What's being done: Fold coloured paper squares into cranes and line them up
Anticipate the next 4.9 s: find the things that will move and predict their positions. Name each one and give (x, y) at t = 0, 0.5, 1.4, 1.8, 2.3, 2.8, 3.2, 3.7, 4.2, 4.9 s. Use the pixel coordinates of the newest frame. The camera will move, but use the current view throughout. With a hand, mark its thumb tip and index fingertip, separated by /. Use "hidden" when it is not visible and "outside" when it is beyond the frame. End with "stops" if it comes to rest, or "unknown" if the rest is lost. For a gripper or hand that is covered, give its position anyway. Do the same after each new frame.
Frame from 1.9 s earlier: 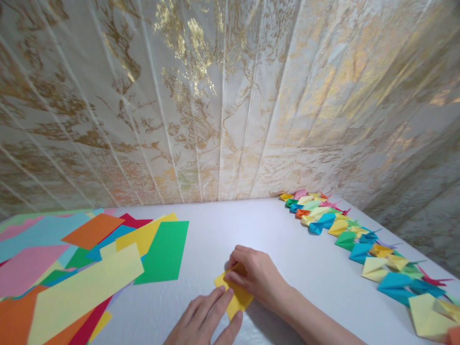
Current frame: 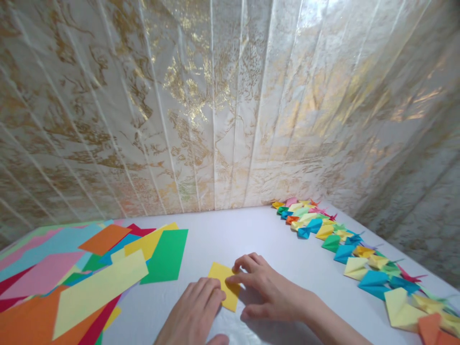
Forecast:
left hand: (223, 335)/(224, 300) (226, 304)/(231, 297) (200, 318)/(211, 303) (205, 337)/(215, 298) outside/(220, 309) (211, 344)/(218, 309) (207, 338)/(217, 312) (209, 342)/(216, 310) (200, 339)/(218, 310) (216, 343)/(217, 317)
right hand: (243, 325)/(225, 287) (242, 322)/(226, 289) (221, 287)/(215, 286) (222, 287)/(216, 286) (222, 284)/(216, 286) (224, 298)/(213, 278) (234, 298)/(214, 267) (241, 290)/(220, 262) (235, 299)/(227, 303) (235, 296)/(237, 300)

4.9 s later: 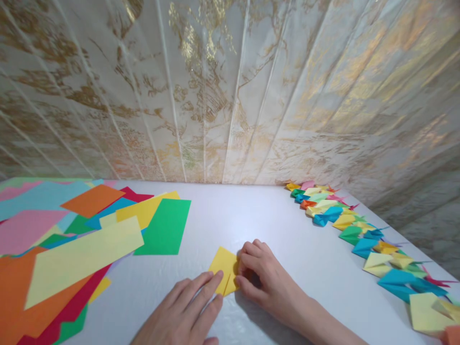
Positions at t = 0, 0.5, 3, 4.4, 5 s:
yellow origami paper square: (224, 272) (223, 272) (216, 266) (222, 263) (222, 264)
left hand: (219, 328)/(220, 298) (224, 329)/(230, 295) (220, 321)/(228, 282) (211, 262)/(214, 270) (212, 260)/(213, 270)
right hand: (241, 279)/(244, 284) (242, 277)/(245, 284) (238, 281)/(229, 285) (239, 301)/(224, 301) (232, 297)/(225, 301)

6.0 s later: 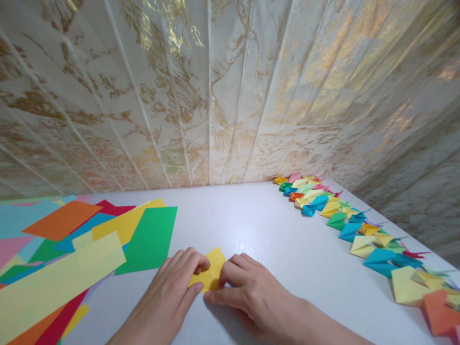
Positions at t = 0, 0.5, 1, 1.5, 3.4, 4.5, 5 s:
yellow origami paper square: (210, 271) (209, 270) (208, 272) (220, 282) (213, 292) (212, 289) (210, 289)
left hand: (200, 278)/(208, 279) (196, 279)/(207, 277) (183, 282)/(205, 281) (204, 288)/(214, 293) (193, 311)/(216, 281) unknown
right hand: (224, 303)/(208, 304) (217, 307)/(198, 296) (231, 300)/(219, 312) (235, 279)/(219, 252) (226, 310)/(210, 288) (223, 313)/(216, 292) (223, 279)/(223, 280)

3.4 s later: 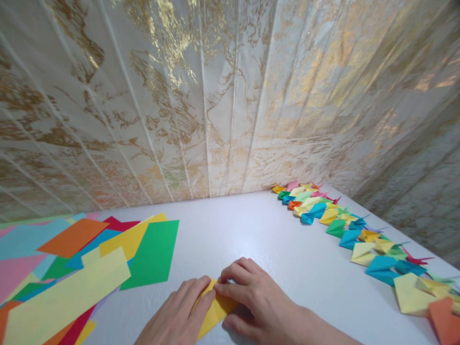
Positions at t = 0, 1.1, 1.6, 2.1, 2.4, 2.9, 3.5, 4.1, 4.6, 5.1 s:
yellow origami paper square: (215, 306) (213, 303) (212, 303) (212, 305) (211, 304) (214, 304) (211, 307) (214, 292) (213, 281) (212, 280)
right hand: (227, 325)/(211, 301) (224, 328)/(217, 306) (225, 292)/(224, 293) (221, 285)/(224, 287) (214, 300)/(218, 283) (245, 287)/(225, 270) (225, 298)/(222, 291) (226, 287)/(222, 298) (223, 278)/(228, 282) (224, 274)/(230, 278)

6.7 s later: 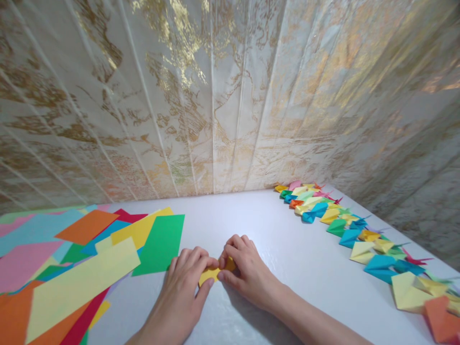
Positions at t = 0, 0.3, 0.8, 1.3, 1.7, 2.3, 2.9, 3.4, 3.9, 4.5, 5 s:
yellow origami paper square: (216, 271) (220, 271) (220, 270) (217, 268) (226, 260) (216, 268) (217, 263) (211, 256) (214, 252) stops
left hand: (210, 275)/(218, 272) (195, 282)/(220, 271) (208, 279)/(216, 281) (204, 269)/(210, 282) (225, 271)/(221, 259) (203, 265)/(208, 266) (202, 269)/(207, 273) (207, 259)/(216, 254) (207, 256)/(212, 251) (207, 257)/(212, 251) (210, 265)/(209, 255)
right hand: (222, 275)/(220, 268) (239, 265)/(229, 261) (223, 284)/(215, 271) (224, 270)/(216, 269) (229, 266)/(220, 269) (218, 266)/(202, 258) (220, 253)/(222, 259) (221, 259)/(220, 256) (221, 263)/(218, 258) (218, 260)/(212, 259) (219, 259)/(222, 265)

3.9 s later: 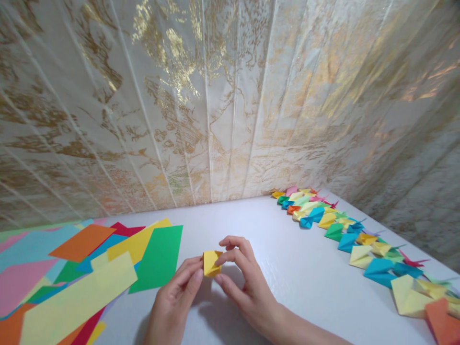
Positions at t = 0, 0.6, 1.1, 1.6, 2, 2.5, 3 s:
yellow origami paper square: (213, 264) (213, 265) (215, 267) (216, 270) (216, 268) (213, 280) (212, 278)
left hand: (206, 269)/(211, 263) (206, 270)/(212, 263) (209, 278)/(208, 268) (211, 284)/(209, 273) (217, 283)/(216, 268) (214, 283)/(213, 270) (208, 281)/(208, 276)
right hand: (221, 275)/(217, 270) (217, 272)/(211, 272) (218, 271)/(222, 277) (226, 274)/(227, 274) (224, 268)/(223, 269) (223, 280)/(214, 290) (217, 275)/(219, 263)

